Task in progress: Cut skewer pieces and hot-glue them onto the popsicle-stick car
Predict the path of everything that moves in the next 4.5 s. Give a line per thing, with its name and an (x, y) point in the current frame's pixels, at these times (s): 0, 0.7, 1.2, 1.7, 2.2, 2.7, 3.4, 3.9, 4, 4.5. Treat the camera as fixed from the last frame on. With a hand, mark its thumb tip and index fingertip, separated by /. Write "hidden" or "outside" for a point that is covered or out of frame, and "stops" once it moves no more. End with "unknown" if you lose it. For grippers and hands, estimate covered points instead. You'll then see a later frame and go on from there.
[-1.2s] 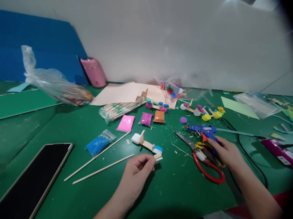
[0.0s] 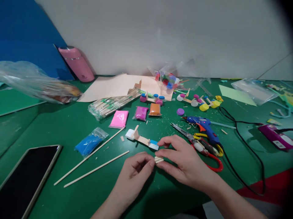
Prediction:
bundle of short skewer pieces: (158, 160) (160, 159) (160, 160) (160, 160) (153, 150) (153, 152) (153, 153) (154, 154) (154, 154) (157, 155)
left hand: (155, 160)/(156, 171) (154, 161)/(155, 170) (155, 161)/(156, 171) (156, 162)/(156, 172) (149, 157)/(152, 161) (152, 159)/(153, 165) (152, 160)/(154, 167) (153, 161)/(156, 169) stops
right hand: (161, 164)/(157, 159) (163, 163)/(158, 160) (161, 164)/(158, 161) (161, 163)/(157, 158) (156, 154)/(156, 157) (154, 154)/(155, 161) (154, 155)/(156, 161) (155, 156)/(157, 163) (155, 156)/(157, 163) (165, 157)/(167, 152)

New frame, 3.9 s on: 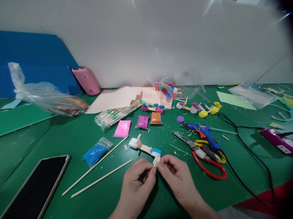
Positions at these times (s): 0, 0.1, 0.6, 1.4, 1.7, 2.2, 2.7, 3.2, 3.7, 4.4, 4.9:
blue hot glue gun: (203, 130) (203, 130) (203, 130) (203, 130) (203, 130) (203, 130) (203, 130) (203, 130) (203, 130) (223, 122) (190, 155)
bundle of short skewer pieces: (157, 161) (156, 161) (160, 163) (169, 173) (168, 170) (166, 174) (167, 163) (165, 158) (166, 166) stops
left hand: (156, 168)/(159, 176) (156, 168)/(158, 176) (158, 168)/(160, 176) (163, 171)/(167, 180) (162, 166)/(164, 174) (162, 167)/(163, 178) (155, 162)/(157, 168) (149, 157)/(151, 156) (152, 154)/(155, 151) stops
right hand: (158, 163)/(160, 170) (158, 163)/(160, 170) (167, 164)/(168, 159) (171, 175)/(168, 171) (170, 174)/(167, 167) (167, 176)/(165, 173) (168, 165)/(166, 163) (167, 160)/(166, 161) (195, 152)/(193, 144) (223, 137)/(219, 139) (193, 172)/(200, 186)

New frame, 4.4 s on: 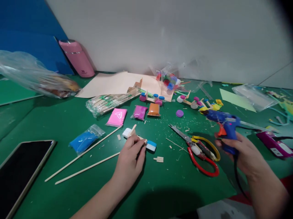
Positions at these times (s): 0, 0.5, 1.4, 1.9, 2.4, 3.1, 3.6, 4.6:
blue hot glue gun: (225, 120) (187, 152) (178, 150) (175, 155) (179, 152) (180, 151) (180, 150) (177, 156)
right hand: (222, 136)/(218, 137) (188, 169)/(193, 183) (180, 162)/(182, 173) (177, 170)/(169, 156) (179, 165)/(174, 152) (179, 163)/(174, 154) (179, 163)/(174, 157) (178, 171)/(173, 157)

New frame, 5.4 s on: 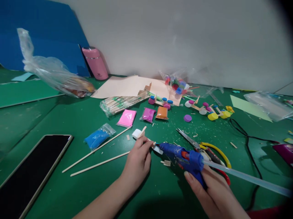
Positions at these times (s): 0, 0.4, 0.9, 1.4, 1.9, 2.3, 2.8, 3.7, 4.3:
blue hot glue gun: (187, 158) (189, 157) (186, 156) (184, 156) (185, 155) (188, 154) (192, 159) (196, 158) (194, 157)
right hand: (187, 175)/(181, 162) (188, 170)/(181, 161) (186, 168)/(181, 166) (186, 169)/(178, 159) (187, 168)/(181, 169) (190, 167)/(191, 180) (195, 172)/(201, 191) (195, 173)/(198, 186) (194, 172)/(192, 178)

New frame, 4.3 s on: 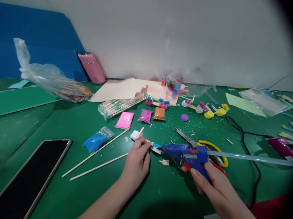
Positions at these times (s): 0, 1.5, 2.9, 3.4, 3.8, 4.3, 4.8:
blue hot glue gun: (191, 155) (190, 154) (194, 156) (196, 155) (195, 156) (195, 155) (186, 151)
right hand: (191, 169)/(190, 175) (191, 167)/(184, 162) (196, 170)/(190, 172) (195, 169)/(190, 170) (195, 170)/(201, 188) (196, 169)/(200, 185) (187, 164)/(180, 163)

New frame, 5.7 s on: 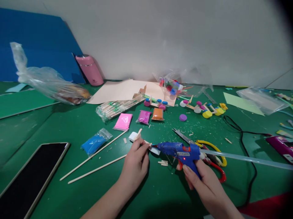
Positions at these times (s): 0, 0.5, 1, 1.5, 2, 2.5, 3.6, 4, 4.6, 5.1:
blue hot glue gun: (184, 152) (183, 153) (184, 152) (185, 152) (183, 152) (184, 152) (191, 157) (193, 157) (193, 159) (195, 150)
right hand: (184, 165)/(179, 167) (184, 166)/(179, 166) (185, 165)/(178, 162) (184, 165)/(182, 170) (184, 165)/(183, 171) (184, 166)/(182, 172) (191, 170)/(194, 183) (193, 171)/(196, 181) (192, 173)/(198, 188) (194, 163)/(192, 158)

